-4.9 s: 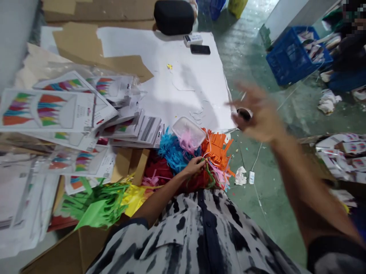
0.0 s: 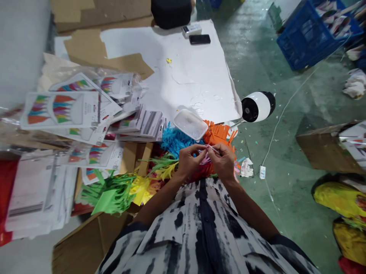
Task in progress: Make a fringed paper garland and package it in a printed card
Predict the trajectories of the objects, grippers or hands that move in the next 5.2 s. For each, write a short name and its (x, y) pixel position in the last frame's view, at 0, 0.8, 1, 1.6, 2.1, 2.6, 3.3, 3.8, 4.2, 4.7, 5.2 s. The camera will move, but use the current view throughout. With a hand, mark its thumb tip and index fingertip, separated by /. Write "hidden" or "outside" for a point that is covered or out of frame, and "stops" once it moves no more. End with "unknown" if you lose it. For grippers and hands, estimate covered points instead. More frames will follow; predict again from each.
multicolored fringed paper garland on white string: (203, 161) (202, 163) (199, 163) (191, 173) (191, 174) (191, 176) (200, 176) (201, 176) (201, 173) stops
left hand: (207, 150)/(208, 149) (203, 153)/(203, 153) (203, 154)/(198, 155) (191, 163)/(190, 161) (197, 165)/(194, 166) (197, 167)/(195, 167) (205, 168)/(199, 166) (208, 165)/(203, 166) (204, 161)/(199, 162) stops
right hand: (208, 148)/(210, 152) (204, 153)/(208, 158) (202, 154)/(203, 158) (193, 167)/(191, 171) (196, 170)/(194, 171) (197, 169)/(196, 172) (203, 164)/(202, 165) (204, 163)/(204, 163) (206, 158)/(206, 160) (204, 157)/(205, 160) (201, 158)/(202, 158)

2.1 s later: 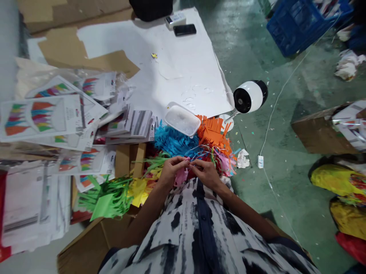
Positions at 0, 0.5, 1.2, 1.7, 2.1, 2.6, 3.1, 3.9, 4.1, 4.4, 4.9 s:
multicolored fringed paper garland on white string: (185, 171) (186, 172) (194, 172) (195, 172) (194, 169) (193, 168) (192, 167) stops
left hand: (190, 161)/(188, 162) (191, 163)/(189, 164) (198, 163)/(193, 162) (200, 161)/(197, 161) (196, 157)/(192, 158) (197, 156)/(193, 157) (195, 155)/(193, 156) (193, 151)/(190, 153) (193, 151)/(190, 151) (192, 150)/(188, 151) (193, 151)/(187, 151)
right hand: (190, 166)/(188, 168) (191, 166)/(190, 169) (196, 159)/(196, 161) (197, 158)/(197, 159) (198, 154)/(199, 156) (197, 153)/(198, 155) (193, 154)/(195, 154) (193, 154)/(193, 154) (194, 156)/(193, 157) (197, 155)/(196, 156) (197, 155)/(196, 158)

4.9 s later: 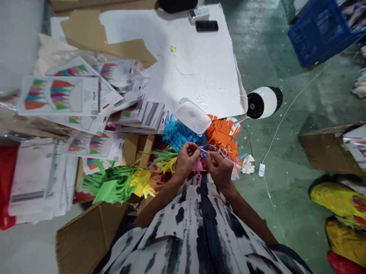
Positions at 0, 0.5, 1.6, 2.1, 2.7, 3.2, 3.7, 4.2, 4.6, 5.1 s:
multicolored fringed paper garland on white string: (200, 163) (200, 164) (199, 165) (201, 164) (198, 165) (193, 168) (196, 166) (197, 165) stops
left hand: (204, 149)/(197, 149) (206, 153)/(200, 147) (206, 156)/(196, 153) (204, 155)/(201, 156) (206, 165)/(200, 161) (179, 160)/(180, 160) (201, 160)/(197, 160) (200, 157)/(198, 157) (197, 152)/(193, 154) (199, 157)/(199, 157)
right hand: (207, 154)/(206, 156) (207, 154)/(206, 158) (207, 156)/(206, 160) (205, 155)/(206, 157) (202, 158)/(203, 159) (199, 157)/(201, 161) (197, 155)/(199, 155) (199, 154)/(202, 159) (203, 154)/(201, 158) (203, 152)/(203, 156)

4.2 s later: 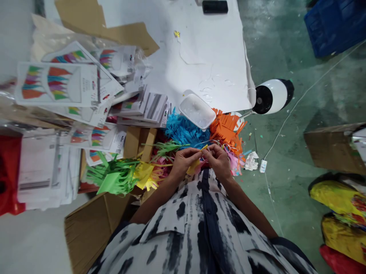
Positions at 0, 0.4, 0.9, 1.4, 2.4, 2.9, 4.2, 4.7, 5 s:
left hand: (203, 153)/(201, 153) (201, 148)/(197, 150) (203, 153)/(203, 153) (202, 153)/(202, 151) (187, 148)/(188, 144) (187, 146)/(186, 144) (204, 148)/(202, 148) (200, 145)/(196, 146) (202, 146)/(197, 146)
right hand: (203, 150)/(206, 154) (207, 150)/(205, 154) (207, 148)/(207, 152) (206, 152)/(205, 152) (198, 157)/(200, 160) (201, 152)/(202, 154) (204, 147)/(203, 150) (204, 146)/(205, 152) (203, 147)/(204, 153)

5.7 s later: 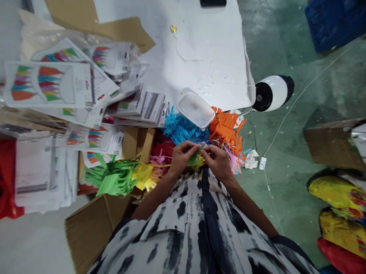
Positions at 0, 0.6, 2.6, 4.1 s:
multicolored fringed paper garland on white string: (201, 158) (205, 158) (227, 156) (224, 180)
left hand: (200, 146)/(198, 150) (210, 156)/(209, 142) (222, 148)/(220, 149) (244, 176)/(236, 169)
right hand: (201, 150)/(201, 154) (209, 149)/(208, 149) (244, 145)/(243, 142) (230, 185)/(226, 175)

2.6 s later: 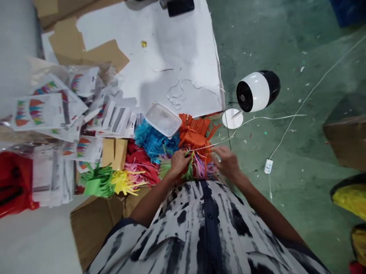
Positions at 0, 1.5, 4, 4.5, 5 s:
multicolored fringed paper garland on white string: (192, 165) (159, 195) hidden (141, 267) (148, 252)
left hand: (191, 157)/(189, 158) (167, 195)/(171, 185) unknown
right hand: (204, 156)/(206, 151) (166, 200)/(168, 189) (247, 214)/(249, 206) outside/(196, 258) outside/(188, 250)

